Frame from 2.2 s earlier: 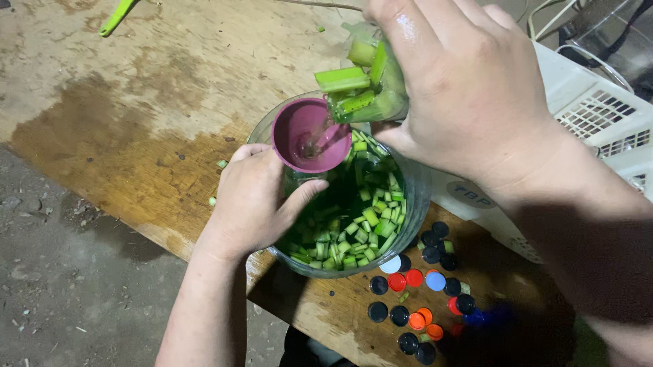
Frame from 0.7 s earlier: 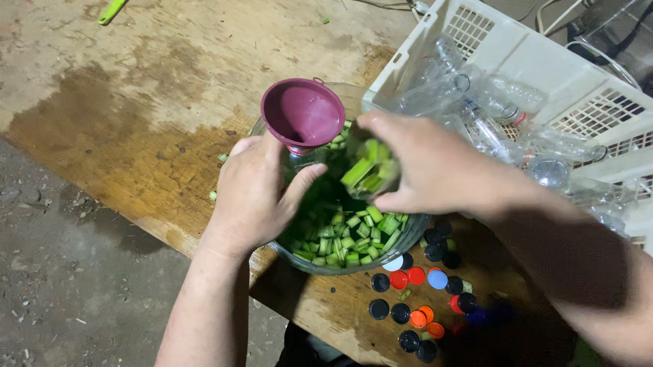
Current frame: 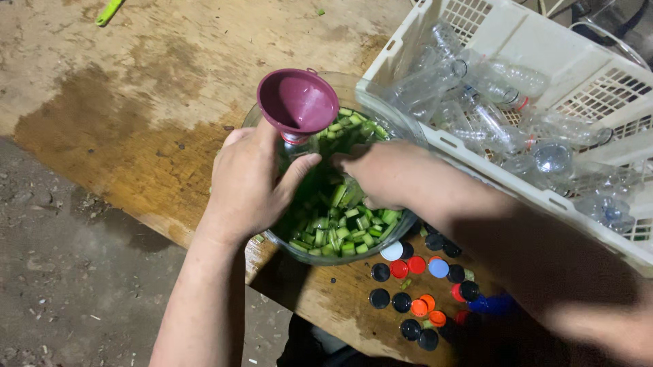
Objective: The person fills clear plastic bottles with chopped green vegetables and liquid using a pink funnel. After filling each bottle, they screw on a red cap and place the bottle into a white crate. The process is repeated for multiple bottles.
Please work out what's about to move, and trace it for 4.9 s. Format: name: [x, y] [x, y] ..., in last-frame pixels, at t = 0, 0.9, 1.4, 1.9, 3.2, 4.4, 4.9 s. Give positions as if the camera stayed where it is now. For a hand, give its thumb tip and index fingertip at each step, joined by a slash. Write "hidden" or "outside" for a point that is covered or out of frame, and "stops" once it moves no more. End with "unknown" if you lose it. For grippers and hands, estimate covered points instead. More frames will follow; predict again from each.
pink funnel: [298, 103] [286, 96] [299, 107] [303, 110] [306, 111] [298, 103] [302, 106]
clear plastic scoop cup: [353, 187] [350, 167] [388, 56] [362, 47] [375, 46] [358, 146] [371, 59]
left hand: [314, 161]/[293, 115] [314, 152]/[288, 102] [316, 161]/[296, 104] [318, 165]/[300, 108] [321, 165]/[304, 113] [316, 159]/[296, 107] [319, 162]/[299, 109]
right hand: [371, 202]/[340, 165] [360, 223]/[343, 148] [367, 131]/outside [369, 120]/outside [383, 116]/outside [353, 195]/[367, 112] [366, 124]/outside

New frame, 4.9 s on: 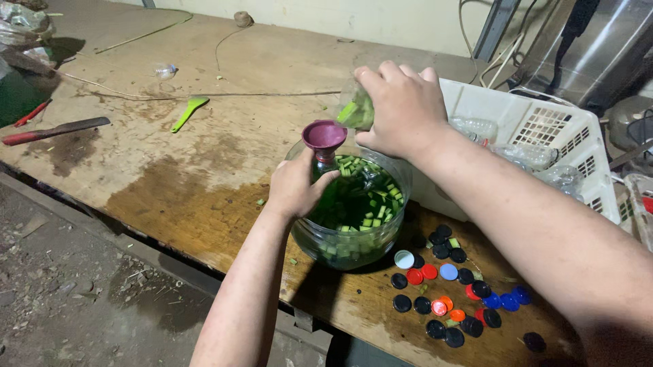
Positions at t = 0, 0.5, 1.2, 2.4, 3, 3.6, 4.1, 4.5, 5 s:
pink funnel: [324, 137] [325, 137] [324, 136] [333, 112] [357, 170] [363, 187] stops
clear plastic scoop cup: [357, 107] [354, 112] [364, 141] [358, 218] stops
clear plastic bottle: [322, 180] [323, 178] [322, 177] [326, 178] [324, 181] [335, 145] [477, 188] [496, 253] [482, 258]
red bottle cap: [414, 276] [414, 276] [414, 276] [414, 276] [414, 276] [414, 276] [414, 276] [448, 261] [500, 238]
left hand: [337, 175]/[322, 146] [336, 176]/[321, 145] [336, 175]/[320, 144] [338, 175]/[324, 151] [339, 176]/[325, 152] [342, 139]/[333, 119] [499, 167]/[487, 141] [518, 257]/[516, 215] [505, 257]/[497, 224]
right hand: [360, 138]/[359, 76] [361, 138]/[356, 83] [360, 169]/[359, 119] [340, 133]/[350, 116] [368, 174]/[370, 151] [450, 153]/[463, 131] [459, 268]/[461, 255] [427, 283]/[422, 271] [514, 249]/[521, 228]

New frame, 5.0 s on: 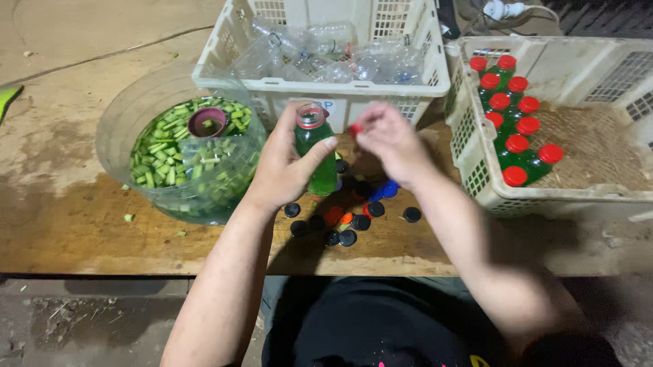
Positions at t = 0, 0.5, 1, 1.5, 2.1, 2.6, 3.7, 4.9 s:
clear plastic bottle: [316, 151] [381, 169] [381, 170] [398, 169] [409, 171] [477, 126] [556, 186] [537, 150]
red bottle cap: [354, 131] [386, 136] [384, 145] [398, 137] [411, 138] [466, 90] [566, 176] [545, 141]
left hand: [333, 143]/[321, 114] [404, 174]/[388, 135] [394, 177]/[395, 146] [410, 174]/[414, 147] [415, 180]/[422, 148] [470, 131]/[472, 95] [515, 156]/[537, 144] outside
right hand: [358, 134]/[360, 113] [387, 146]/[397, 128] [393, 151]/[376, 134] [392, 156]/[415, 134] [403, 158]/[428, 144] [439, 102]/[466, 94] [548, 192]/[555, 181] outside

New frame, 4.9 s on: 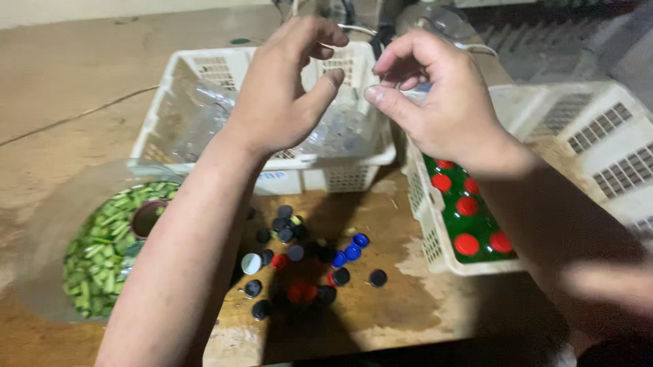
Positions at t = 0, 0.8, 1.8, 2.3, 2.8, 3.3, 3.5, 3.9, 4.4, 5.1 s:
clear plastic bottle: [290, 98] [290, 98] [290, 98] [290, 98] [291, 102] [293, 68] [293, 60] [294, 61] [283, 50] outside
left hand: [336, 75]/[335, 39] [306, 80]/[305, 71] [294, 104]/[282, 92] [278, 126]/[287, 101] [291, 129]/[286, 104] [294, 92]/[283, 72] [299, 88]/[288, 63] [304, 88]/[289, 61] [302, 73]/[279, 50] [101, 144]/[22, 87]
right hand: [371, 92]/[385, 75] [314, 92]/[318, 79] [313, 104]/[314, 85] [312, 105]/[317, 89] [315, 105]/[319, 90] [318, 84]/[324, 69] [306, 83]/[307, 61] [301, 88]/[302, 57] [305, 65]/[304, 56] [299, 75]/[298, 64]

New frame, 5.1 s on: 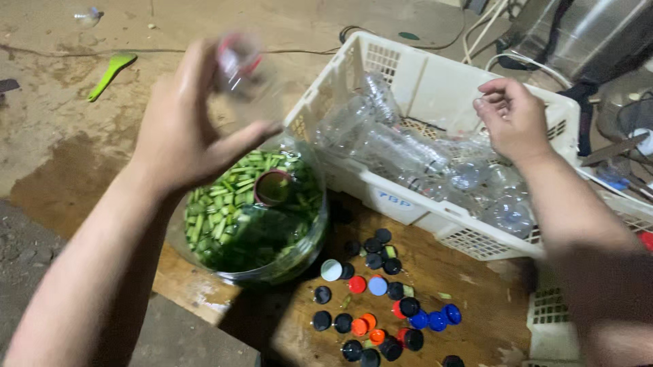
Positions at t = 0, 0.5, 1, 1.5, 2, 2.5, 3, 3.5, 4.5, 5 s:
pink funnel: [273, 188] [274, 190] [278, 192] [246, 153] [234, 123] [207, 112] [223, 115] [225, 115] [218, 113] [217, 114]
clear plastic scoop cup: [270, 226] [270, 226] [270, 226] hidden hidden hidden hidden hidden [256, 232] [262, 165]
clear plastic bottle: [243, 82] [196, 155] [200, 155] [202, 163] [203, 174] [189, 159] [188, 162] [186, 162] [187, 163] [192, 164]
left hand: [275, 130]/[237, 48] [236, 171]/[193, 123] [239, 173]/[201, 130] [238, 176]/[204, 132] [237, 183]/[215, 139] [228, 169]/[195, 134] [231, 172]/[195, 129] stops
right hand: [478, 104]/[483, 92] [293, 182]/[286, 172] [280, 181]/[268, 173] [275, 148]/[281, 149] [244, 108]/[250, 98] [251, 102]/[263, 111] [280, 259]/[297, 233] [297, 255]/[301, 239] [287, 256]/[247, 217] [264, 215]/[249, 137]

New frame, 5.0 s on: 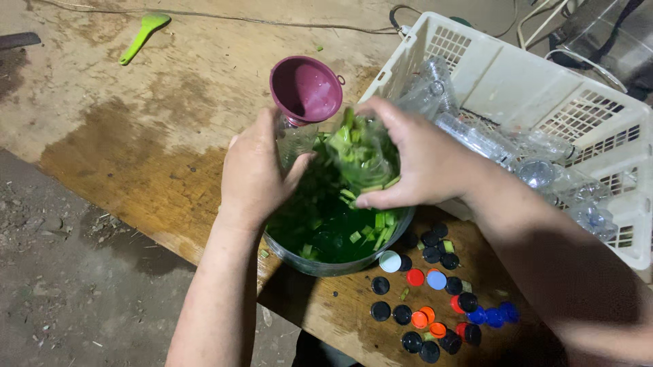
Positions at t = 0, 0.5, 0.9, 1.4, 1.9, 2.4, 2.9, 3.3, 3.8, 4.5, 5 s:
pink funnel: [306, 91] [315, 106] [319, 112] [323, 115] [319, 115] [316, 114] [319, 118] [321, 119] [312, 107] [315, 104] [314, 102]
clear plastic scoop cup: [363, 153] [387, 97] [378, 80] [378, 67] [376, 63] [377, 56] [372, 56] [368, 60] [397, 84] [348, 204] [346, 203]
clear plastic bottle: [295, 145] [311, 161] [309, 164] [311, 164] [310, 165] [309, 165] [308, 168] [307, 170] [303, 159] [303, 154] [304, 151]
left hand: [309, 158]/[281, 110] [322, 177]/[304, 109] [319, 181]/[306, 114] [319, 183]/[308, 115] [320, 186]/[307, 113] [317, 188]/[306, 116] [317, 187]/[306, 117] [316, 188]/[306, 117] [316, 178]/[295, 108] [316, 170]/[294, 112] [315, 168]/[292, 108]
right hand: [361, 206]/[348, 121] [373, 153]/[383, 54] [377, 128]/[381, 22] [375, 112]/[383, 10] [382, 113]/outside [379, 97]/outside [368, 93]/outside [375, 94]/outside [386, 142]/[396, 37] [372, 209]/[355, 191] [368, 228]/[327, 181]

